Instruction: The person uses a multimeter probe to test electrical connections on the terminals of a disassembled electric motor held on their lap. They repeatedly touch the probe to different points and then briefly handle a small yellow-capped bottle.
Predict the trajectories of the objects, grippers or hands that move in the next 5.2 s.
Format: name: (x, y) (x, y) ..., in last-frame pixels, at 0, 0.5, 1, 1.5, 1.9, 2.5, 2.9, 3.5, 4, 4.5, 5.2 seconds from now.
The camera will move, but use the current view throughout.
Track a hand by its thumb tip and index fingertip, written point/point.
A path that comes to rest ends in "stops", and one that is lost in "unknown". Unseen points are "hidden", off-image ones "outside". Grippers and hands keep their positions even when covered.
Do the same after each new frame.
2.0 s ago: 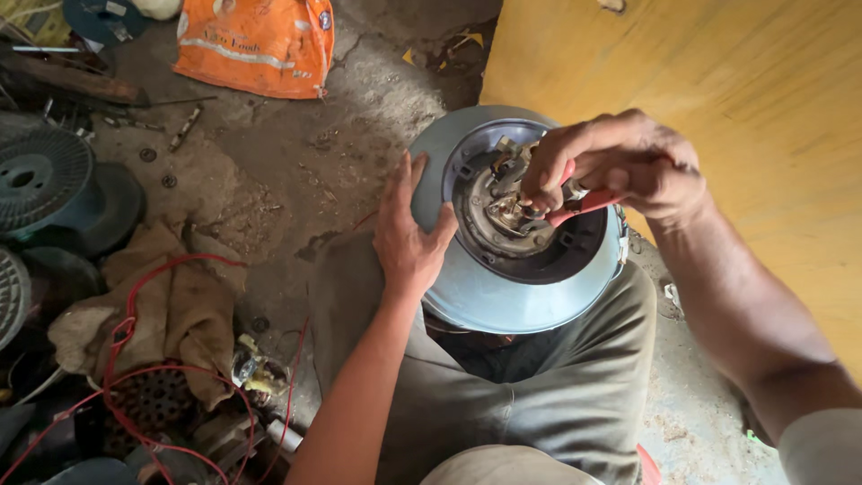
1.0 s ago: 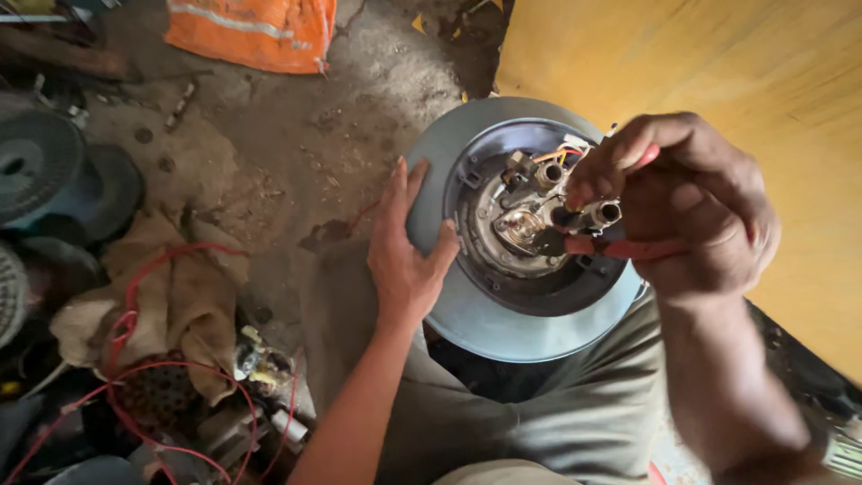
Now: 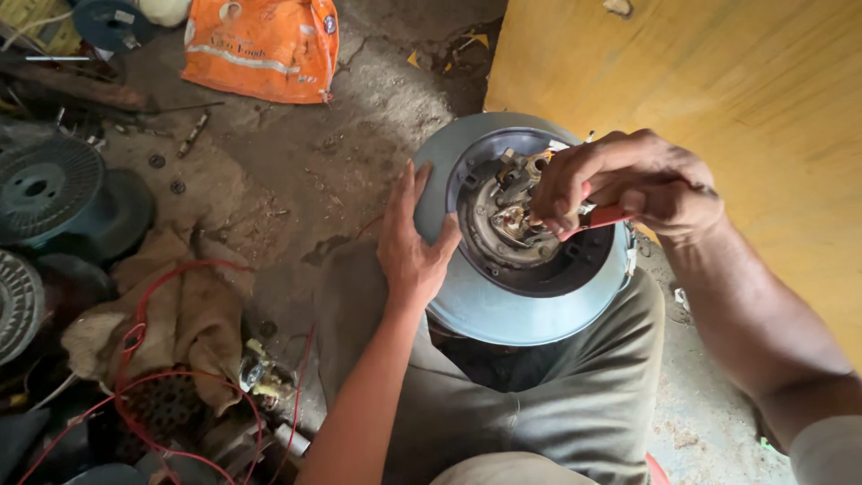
red-handled pliers: (582, 221) (576, 186) (563, 196) (566, 231) (578, 242) (577, 201) (577, 187) (573, 224) (617, 245) (611, 274) (615, 256)
blue-grey water heater with exposed pipes: (520, 234) (515, 221) (511, 217) (513, 239) (519, 243) (516, 229) (516, 217) (517, 233) (519, 240) (506, 245) (491, 238)
left hand: (450, 218)/(406, 162) (449, 215)/(403, 158) (445, 217)/(403, 157) (450, 220)/(408, 165) (453, 219)/(407, 161) (449, 213)/(407, 155) (447, 214)/(402, 154) (447, 217)/(404, 156) (454, 212)/(406, 157) (463, 200)/(404, 151) (474, 199)/(414, 145)
right hand: (633, 208)/(576, 215) (617, 188)/(553, 193) (618, 184)/(581, 177) (615, 204)/(589, 160) (637, 227)/(576, 199) (631, 189)/(575, 194) (614, 171)/(576, 186) (637, 217)/(597, 163) (701, 276)/(702, 245) (686, 297)/(646, 283) (666, 294)/(662, 250)

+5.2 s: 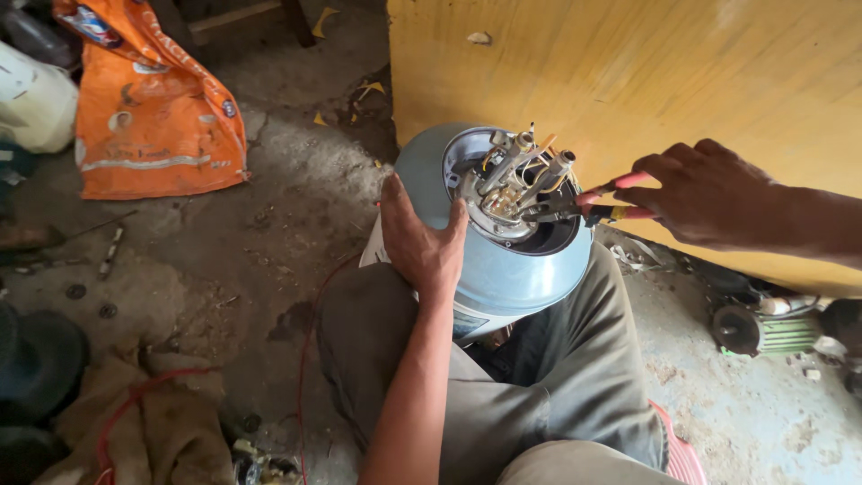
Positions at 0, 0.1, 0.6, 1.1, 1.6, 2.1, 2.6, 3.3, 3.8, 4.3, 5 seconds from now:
red-handled pliers: (590, 206) (589, 205) (577, 194) (563, 183) (566, 176) (567, 177) (563, 174) (575, 183) (573, 178) (572, 174) (577, 182)
blue-grey water heater with exposed pipes: (488, 229) (488, 228) (483, 225) (476, 220) stops
right hand: (642, 220)/(624, 187) (640, 221)/(621, 189) (623, 204)/(612, 168) (614, 182)/(628, 153) (606, 180)/(611, 149) (603, 182)/(613, 149) (612, 161)/(620, 146) (625, 184)/(611, 171) (626, 179)/(603, 147) (610, 173)/(580, 144) (623, 192)/(608, 157)

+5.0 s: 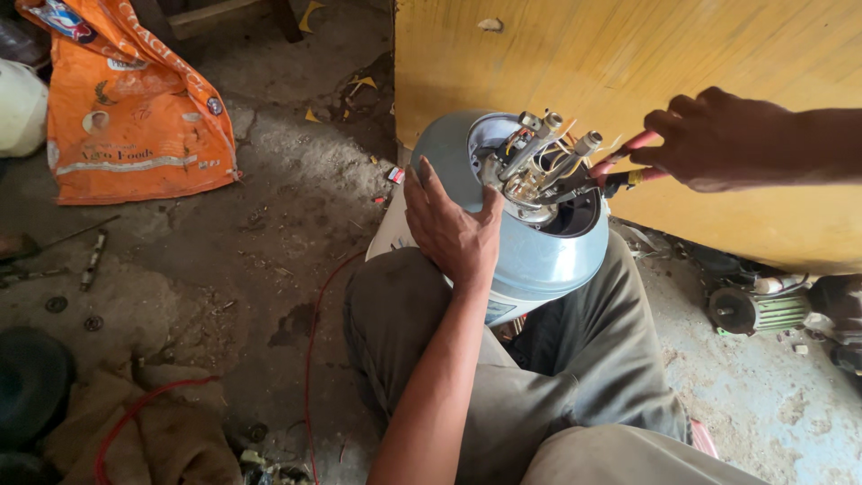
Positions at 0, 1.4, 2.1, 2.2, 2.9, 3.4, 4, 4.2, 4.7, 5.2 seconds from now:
red-handled pliers: (609, 175) (595, 157) (601, 165) (602, 165) (602, 167) (602, 169) (602, 167) (601, 166) stops
right hand: (659, 184)/(640, 149) (651, 137)/(662, 132) (656, 162)/(660, 143) (654, 161)/(647, 129) (643, 167)/(619, 122) (647, 170)/(621, 124) (648, 170)/(623, 115) (640, 169)/(619, 110) (639, 165)/(638, 113) (637, 163)/(624, 117)

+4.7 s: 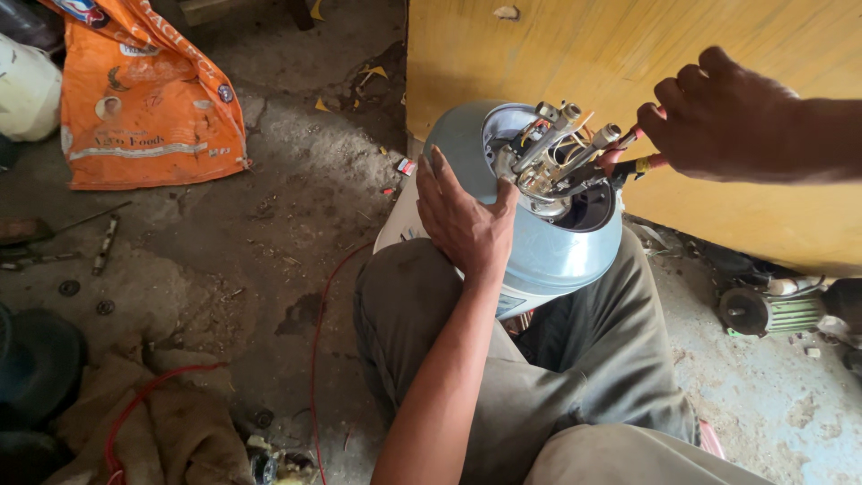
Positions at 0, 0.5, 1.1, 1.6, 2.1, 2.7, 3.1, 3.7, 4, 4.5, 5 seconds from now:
red-handled pliers: (618, 163) (619, 159) (615, 161) (624, 169) (628, 163) (623, 159) (618, 160) (620, 176) (665, 159) (631, 125) (614, 127)
blue-grey water heater with exposed pipes: (517, 209) (515, 209) (519, 213) (523, 217) (526, 214) (522, 210) (519, 208) (524, 212) (534, 217) (552, 218) (555, 220)
right hand: (665, 163)/(666, 108) (663, 161)/(650, 112) (674, 160)/(671, 144) (668, 180)/(650, 136) (671, 169)/(644, 124) (670, 163)/(659, 121) (666, 167)/(667, 127) (676, 176)/(618, 160) (749, 151)/(708, 139) (673, 131)/(666, 81) (651, 126)/(666, 83)

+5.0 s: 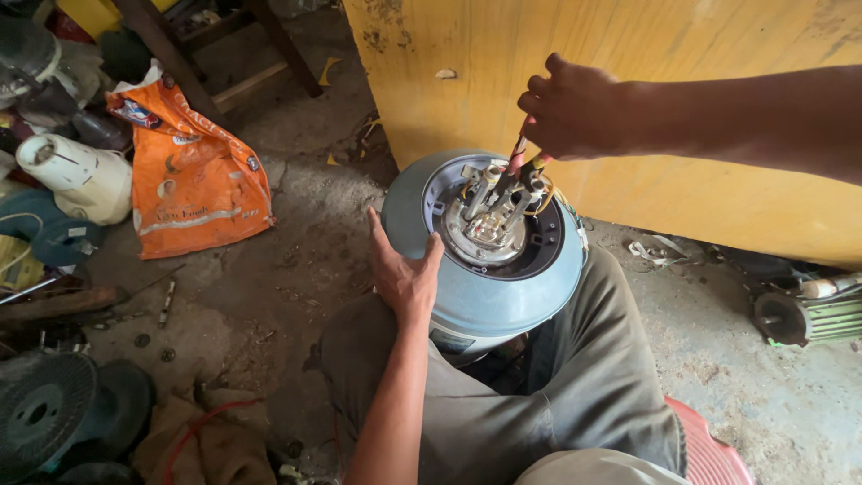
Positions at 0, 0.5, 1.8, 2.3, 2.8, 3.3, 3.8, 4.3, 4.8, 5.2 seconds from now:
red-handled pliers: (521, 167) (516, 178) (509, 181) (510, 184) (505, 180) (466, 200) (462, 203) (462, 205) (465, 198) (527, 176)
blue-grey water heater with exposed pipes: (485, 253) (484, 253) (473, 248) (472, 254) (475, 267) stops
right hand: (551, 163)/(556, 125) (559, 173)/(563, 155) (548, 166)/(555, 160) (541, 177)/(550, 175) (547, 170)/(520, 125) (498, 176)/(450, 153) (497, 166)/(450, 169) (495, 177)/(477, 158) (509, 168)/(492, 151) (585, 163)/(532, 110)

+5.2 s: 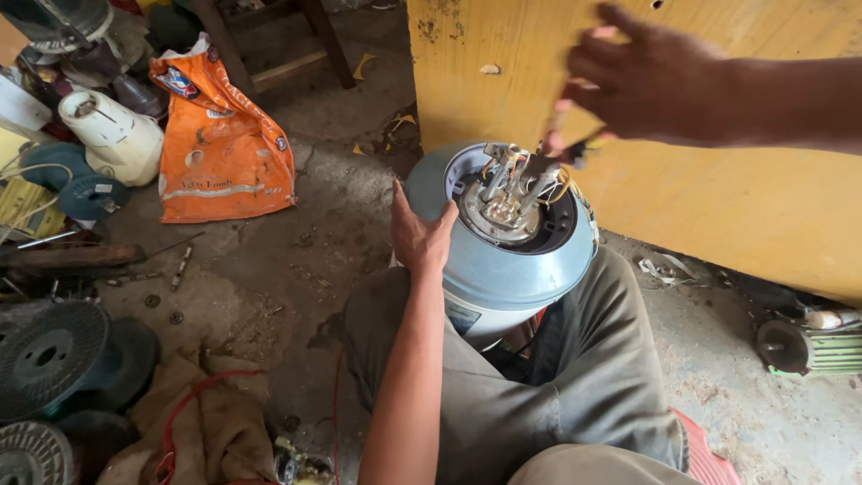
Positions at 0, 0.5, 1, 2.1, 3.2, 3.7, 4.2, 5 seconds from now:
red-handled pliers: (562, 148) (590, 181) (565, 192) (551, 186) stops
blue-grey water heater with exposed pipes: (498, 244) (492, 233) (485, 230) (470, 224) stops
right hand: (618, 139)/(574, 84) (628, 179)/(637, 141) (595, 192)/(601, 155) (578, 179)/(612, 160) (601, 168)/(604, 160) (601, 166)/(615, 156) (596, 157)/(599, 159) (594, 172)/(608, 169)

